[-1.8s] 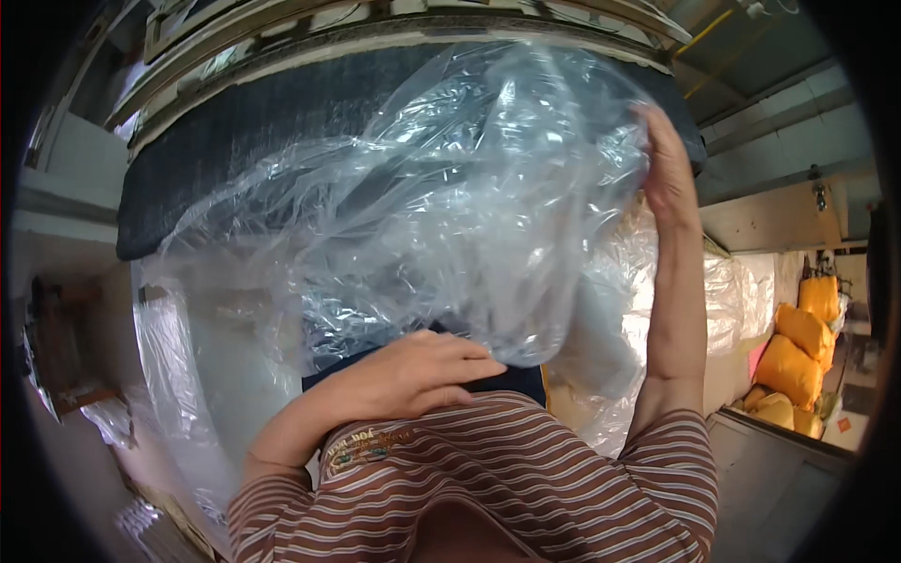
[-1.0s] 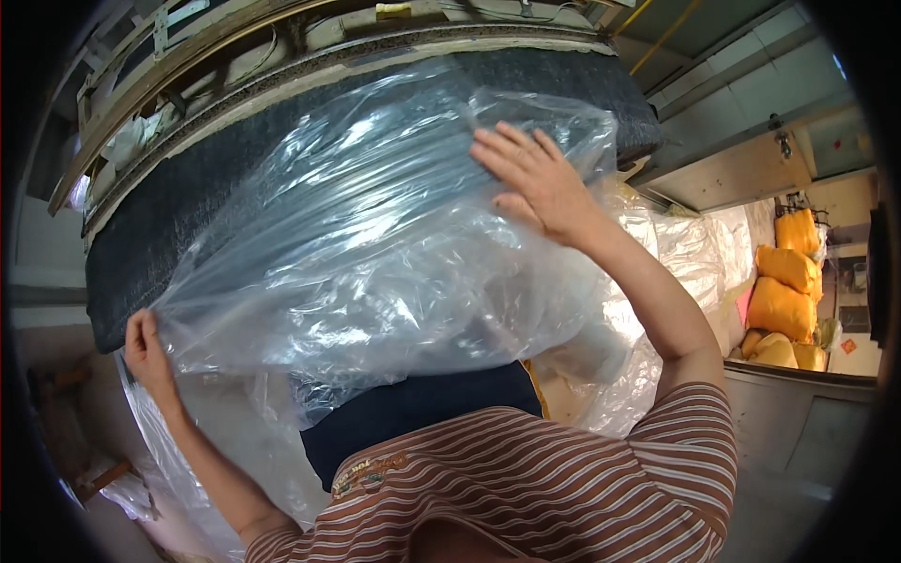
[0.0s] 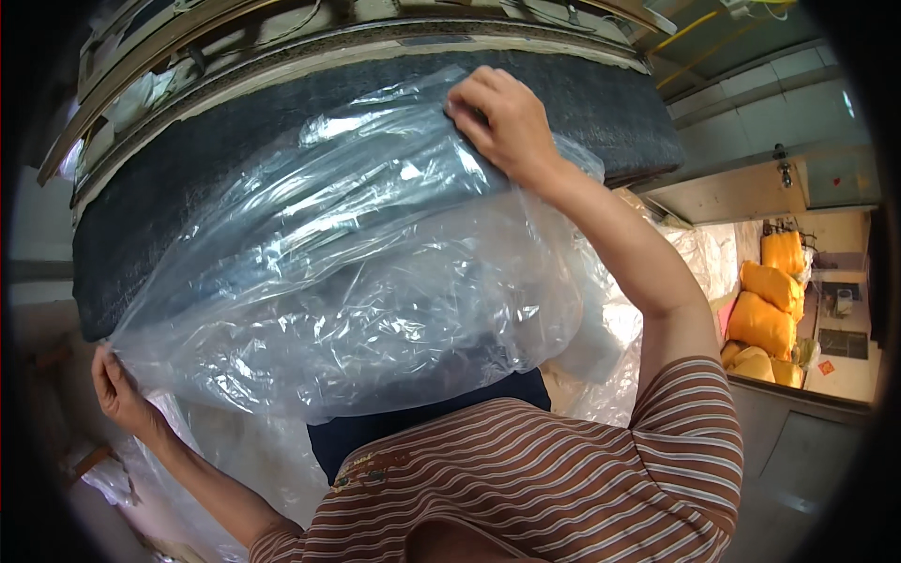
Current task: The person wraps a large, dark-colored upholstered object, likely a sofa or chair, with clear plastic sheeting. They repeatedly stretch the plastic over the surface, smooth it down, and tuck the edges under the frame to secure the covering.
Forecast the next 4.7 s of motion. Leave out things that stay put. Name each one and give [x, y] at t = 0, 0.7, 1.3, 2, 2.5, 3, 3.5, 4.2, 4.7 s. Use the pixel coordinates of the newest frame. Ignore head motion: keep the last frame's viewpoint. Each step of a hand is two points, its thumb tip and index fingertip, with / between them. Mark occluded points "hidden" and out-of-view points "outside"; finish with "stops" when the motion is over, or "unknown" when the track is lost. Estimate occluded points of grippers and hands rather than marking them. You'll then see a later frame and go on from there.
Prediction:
large clear plastic sheet: [366, 267] [373, 306] [330, 266] [353, 210] [358, 203] [388, 245] [439, 271] [449, 288] [472, 290]
left hand: [112, 352]/[109, 338] [164, 409]/[165, 407] [92, 370]/[94, 357] [145, 116]/[139, 130] [118, 143]/[122, 152] [79, 281]/[84, 286] [509, 298]/[492, 272] [429, 309]/[435, 312] [504, 326]/[497, 334]
right hand: [457, 106]/[462, 100] [434, 103]/[449, 96] outside [515, 20]/[534, 21] [549, 13]/[554, 26] [559, 129]/[533, 129] [625, 122]/[575, 125] [640, 201]/[623, 179] [600, 284]/[580, 274]

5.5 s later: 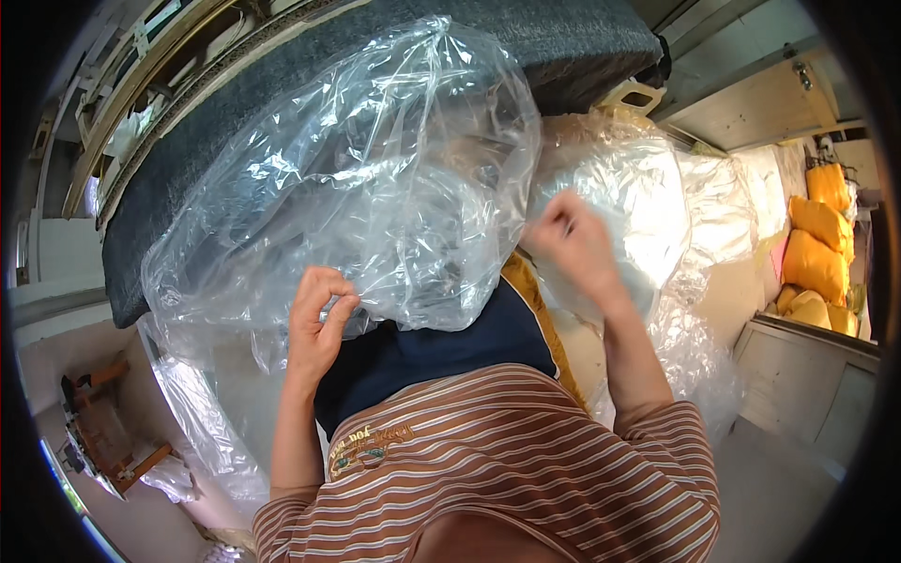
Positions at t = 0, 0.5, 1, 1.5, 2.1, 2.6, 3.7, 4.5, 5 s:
large clear plastic sheet: [373, 190] [342, 218] [367, 263] [311, 315] [274, 364] [278, 332] [333, 199] [346, 192] [358, 175]
left hand: [355, 296]/[348, 295] [297, 291]/[292, 284] [400, 174]/[409, 152] [278, 320]/[274, 323] [63, 313]/[55, 305] [70, 272]/[70, 267] [103, 250]/[103, 253] unknown
right hand: [531, 227]/[544, 221] [436, 116]/[433, 122] [436, 205]/[412, 165] [353, 181]/[307, 164] [739, 98]/[728, 75] [500, 195]/[502, 180] [764, 40]/[768, 42] outside outside

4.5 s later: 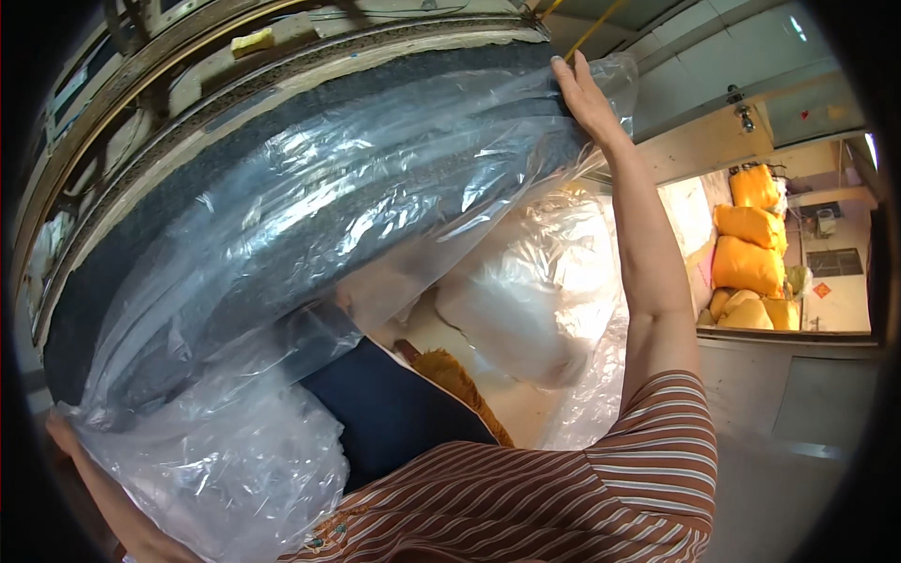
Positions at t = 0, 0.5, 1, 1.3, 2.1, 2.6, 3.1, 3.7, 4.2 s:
large clear plastic sheet: [275, 317] [285, 309] [277, 319] [234, 395] [226, 429] [239, 367] [312, 405] [290, 350] [285, 324]
right hand: [550, 67]/[577, 53] [578, 76]/[581, 66] [543, 71]/[546, 50] [543, 42]/[561, 38] [358, 406]/[329, 383] [415, 362]/[373, 330] [828, 152]/[846, 134] [592, 126]/[572, 119] [550, 51]/[561, 36]

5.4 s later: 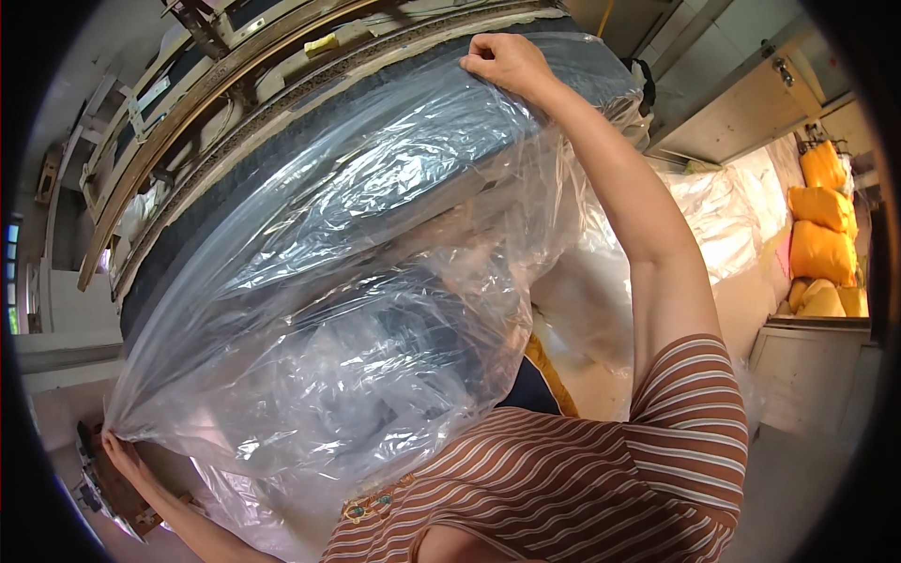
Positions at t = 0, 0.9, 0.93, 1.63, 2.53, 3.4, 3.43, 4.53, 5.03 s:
large clear plastic sheet: [352, 289] [314, 290] [313, 286] [298, 271] [257, 319] [283, 302] [295, 299] [312, 309] [311, 307]
left hand: [106, 432]/[107, 424] [114, 292]/[118, 289] [114, 289]/[118, 286] [107, 304]/[112, 299] [111, 380]/[109, 372] [79, 370]/[71, 373] [79, 351]/[68, 351] [162, 272]/[162, 276] [163, 266]/[163, 271]
right hand: [466, 63]/[479, 62] [532, 1]/[537, 5] [530, 2]/[535, 5] outside [582, 63]/[586, 37] [445, 125]/[428, 88] [439, 130]/[426, 90] [508, 108]/[504, 80] [412, 276]/[416, 249]

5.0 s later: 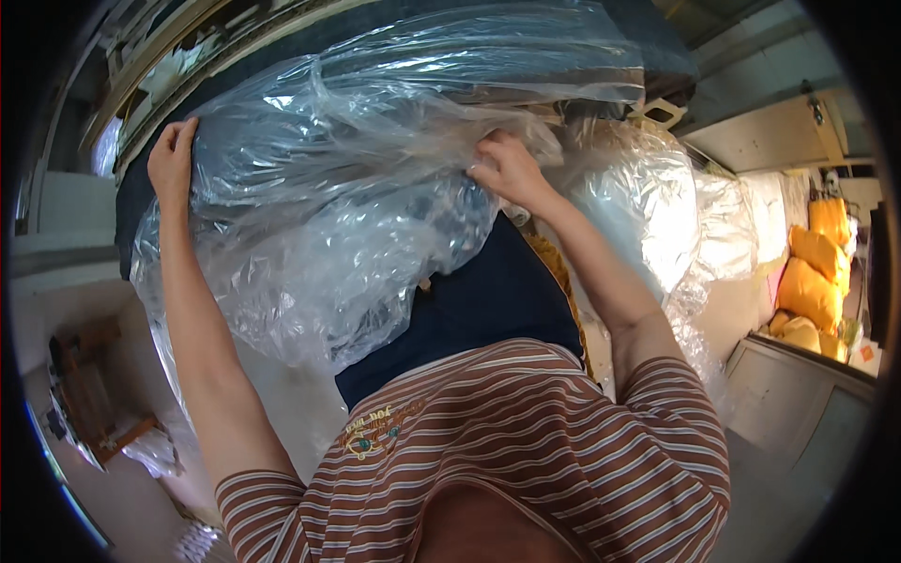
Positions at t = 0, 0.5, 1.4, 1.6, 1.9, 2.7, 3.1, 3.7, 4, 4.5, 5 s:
large clear plastic sheet: [359, 183] [422, 162] [420, 140] [421, 149] [440, 153] [374, 140] [370, 137] [361, 133] [372, 160] [381, 200] [348, 208]
left hand: [192, 121]/[188, 131] [188, 132]/[184, 141] [183, 160]/[181, 163] [143, 208]/[142, 210] [141, 267]/[137, 262] [155, 110]/[158, 113] [160, 105]/[156, 121] [132, 138]/[133, 138] [138, 267]/[136, 264] [273, 276]/[283, 274] [312, 213]/[320, 208]
right hand: [472, 172]/[478, 149] [692, 113]/[659, 91] [571, 35]/[575, 9] [572, 57]/[578, 35] [586, 24]/[595, 22] outside outside outside [550, 38]/[587, 0] [583, 81]/[631, 38] [418, 209]/[403, 164]

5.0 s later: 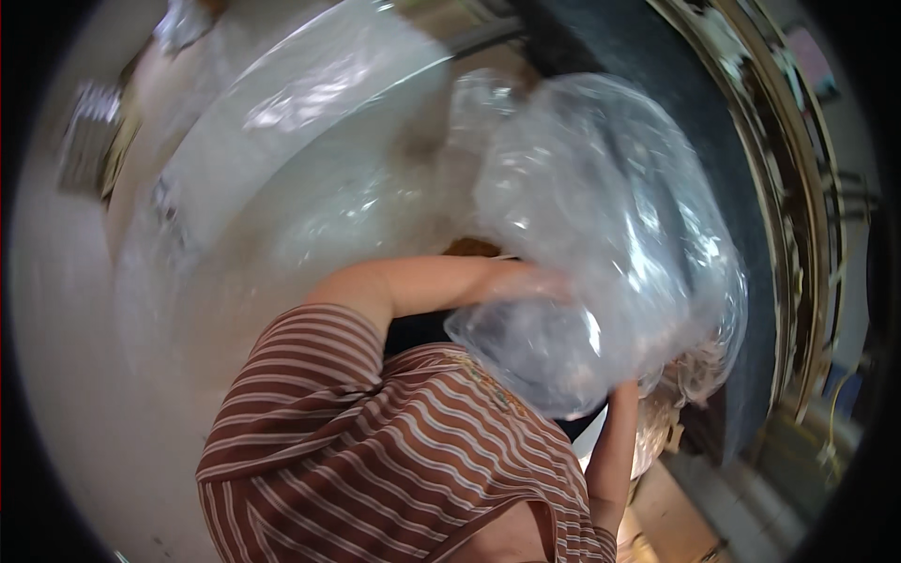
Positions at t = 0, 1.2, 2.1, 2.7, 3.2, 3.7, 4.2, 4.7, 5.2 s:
large clear plastic sheet: [605, 246] [330, 175] hidden hidden hidden hidden hidden hidden hidden
large clear plastic sheet: hidden hidden [592, 431] [601, 473] [649, 524] [703, 456] [671, 399] [641, 307] [638, 261]
left hand: [587, 201]/[581, 198] [161, 127]/[151, 112] [486, 165]/[470, 158] [667, 334]/[663, 322] [672, 460]/[706, 444] [782, 354]/[776, 338] outside [629, 87]/[616, 21] [599, 1]/outside
right hand: [625, 323]/[663, 308] [756, 336]/[771, 322] [618, 434]/[609, 438] [609, 505]/[603, 500] [688, 493]/[681, 489] [825, 439]/[832, 428] [750, 432]/[753, 439] [779, 446]/[779, 443] [754, 425]/[755, 429]

